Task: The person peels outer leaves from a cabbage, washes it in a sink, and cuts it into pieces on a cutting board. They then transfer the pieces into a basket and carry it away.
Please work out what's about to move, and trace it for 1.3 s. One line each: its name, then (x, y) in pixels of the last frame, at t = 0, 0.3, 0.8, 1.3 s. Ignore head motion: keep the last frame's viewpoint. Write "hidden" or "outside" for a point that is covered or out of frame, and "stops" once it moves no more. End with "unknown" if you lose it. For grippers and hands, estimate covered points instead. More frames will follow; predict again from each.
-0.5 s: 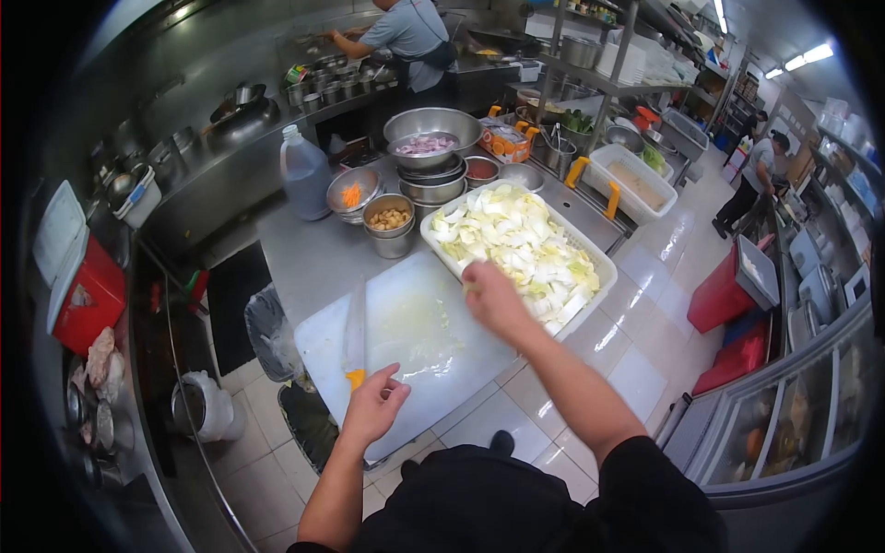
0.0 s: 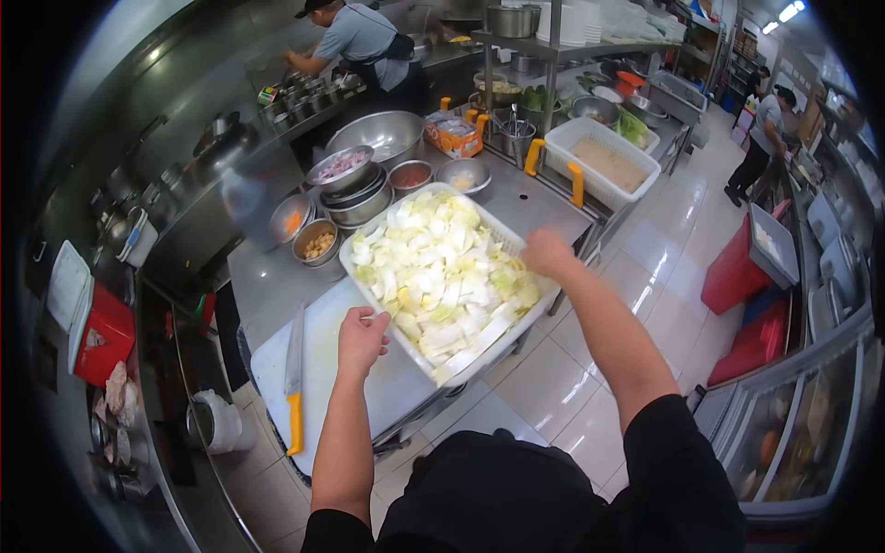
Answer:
white basket of chopped cabbage: (445, 281) (441, 279) (455, 276) (461, 271)

